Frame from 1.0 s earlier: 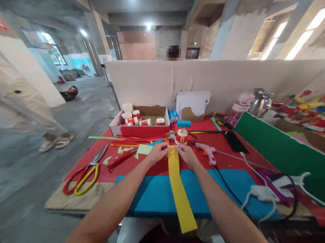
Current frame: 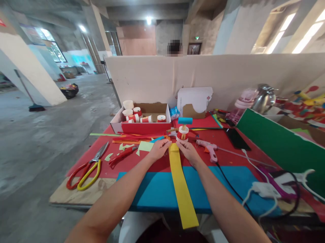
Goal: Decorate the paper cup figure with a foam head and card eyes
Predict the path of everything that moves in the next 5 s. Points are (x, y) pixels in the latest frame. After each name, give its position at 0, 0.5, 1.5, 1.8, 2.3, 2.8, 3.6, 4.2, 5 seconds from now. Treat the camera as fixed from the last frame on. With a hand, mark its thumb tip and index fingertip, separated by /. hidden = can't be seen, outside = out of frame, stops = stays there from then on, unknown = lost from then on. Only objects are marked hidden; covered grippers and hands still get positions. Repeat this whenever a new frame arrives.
long yellow strip: (181, 185) (165, 177) (157, 137) (157, 139) (157, 139) (158, 137) (160, 136) stops
left hand: (173, 141)/(168, 149) (175, 145)/(169, 150) (173, 144)/(169, 151) (171, 139)/(169, 151) (170, 139)/(169, 151) (175, 147)/(171, 152) (177, 146)/(172, 154) (175, 146)/(170, 152) (175, 144)/(171, 152)

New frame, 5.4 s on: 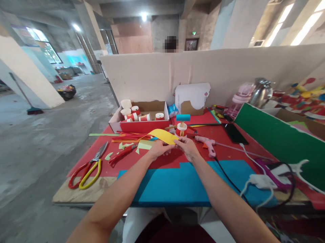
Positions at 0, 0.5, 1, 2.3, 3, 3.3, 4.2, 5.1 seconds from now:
long yellow strip: (159, 134) (158, 133) (159, 133) (156, 136) (162, 140) (165, 138) (173, 158) (172, 160)
scissors with red and yellow handles: (91, 166) (91, 166) (91, 166) (91, 166) (87, 157) (105, 164) (171, 187) (171, 186)
left hand: (176, 145)/(172, 149) (175, 143)/(172, 145) (175, 143)/(172, 146) (161, 147)/(159, 149) (96, 164)/(89, 162) unknown
right hand: (173, 141)/(176, 143) (172, 140)/(174, 145) (172, 140)/(174, 144) (173, 140)/(176, 142) (178, 137)/(180, 138) (186, 140)/(189, 143) (193, 159)/(195, 160) (192, 161)/(193, 161)

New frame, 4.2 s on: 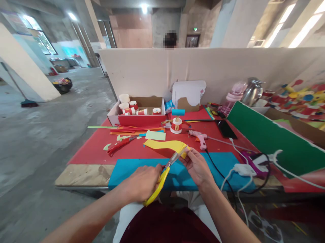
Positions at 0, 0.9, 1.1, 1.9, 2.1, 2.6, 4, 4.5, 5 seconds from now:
long yellow strip: (166, 144) (164, 146) (164, 146) (164, 154) (164, 154) (159, 150) (126, 136) stops
scissors with red and yellow handles: (165, 173) (165, 172) (165, 172) (149, 141) (163, 154) (164, 154) (164, 137) stops
small folded yellow piece: hidden hidden hidden (198, 135) (202, 127) (202, 130) (186, 122) (185, 123) (182, 124)
left hand: (159, 181)/(160, 177) (159, 182)/(160, 178) (160, 181)/(160, 179) (146, 152)/(149, 144) (151, 151)/(158, 148) (152, 150)/(158, 148) (167, 138)/(162, 140) (162, 140)/(161, 138) (162, 141)/(161, 138)
right hand: (185, 148)/(187, 149) (184, 149)/(185, 150) (183, 149)/(185, 151) (199, 132)/(200, 134) (204, 123)/(205, 128) (204, 126)/(204, 131) (186, 122)/(188, 123) (184, 123)/(185, 123) (182, 124)/(182, 124)

